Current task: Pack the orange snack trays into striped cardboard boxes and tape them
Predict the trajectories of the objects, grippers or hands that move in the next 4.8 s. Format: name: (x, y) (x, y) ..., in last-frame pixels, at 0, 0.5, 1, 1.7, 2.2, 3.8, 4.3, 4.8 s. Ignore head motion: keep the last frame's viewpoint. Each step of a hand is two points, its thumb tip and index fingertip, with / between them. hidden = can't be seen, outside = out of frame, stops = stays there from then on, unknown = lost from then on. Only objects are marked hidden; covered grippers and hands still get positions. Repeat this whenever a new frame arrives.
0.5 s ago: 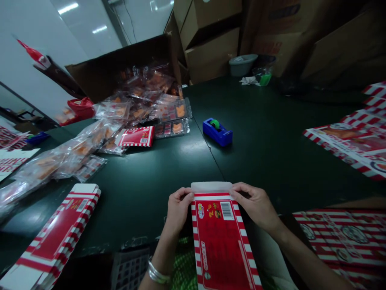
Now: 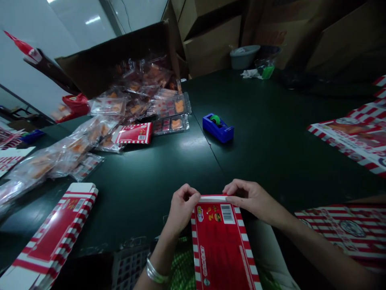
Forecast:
red and white striped cardboard box: (222, 245) (220, 244) (225, 241) (212, 208) (212, 208) (209, 209) (157, 114) (147, 120)
flat red and white striped box: (54, 230) (54, 230) (54, 230) (54, 230) (54, 230) (54, 230) (31, 247) (65, 208)
left hand: (199, 195)/(197, 198) (200, 190)/(200, 196) (195, 200)/(198, 197) (189, 191)/(191, 193) (190, 192)/(191, 193) (186, 219)/(191, 231) (84, 195)/(71, 186) (49, 192)/(45, 195)
right hand: (225, 196)/(229, 197) (225, 190)/(223, 194) (231, 197)/(226, 195) (224, 123)/(225, 123) (227, 126)/(226, 127) (236, 164)/(236, 155) (167, 114)/(168, 119) (151, 138)/(155, 135)

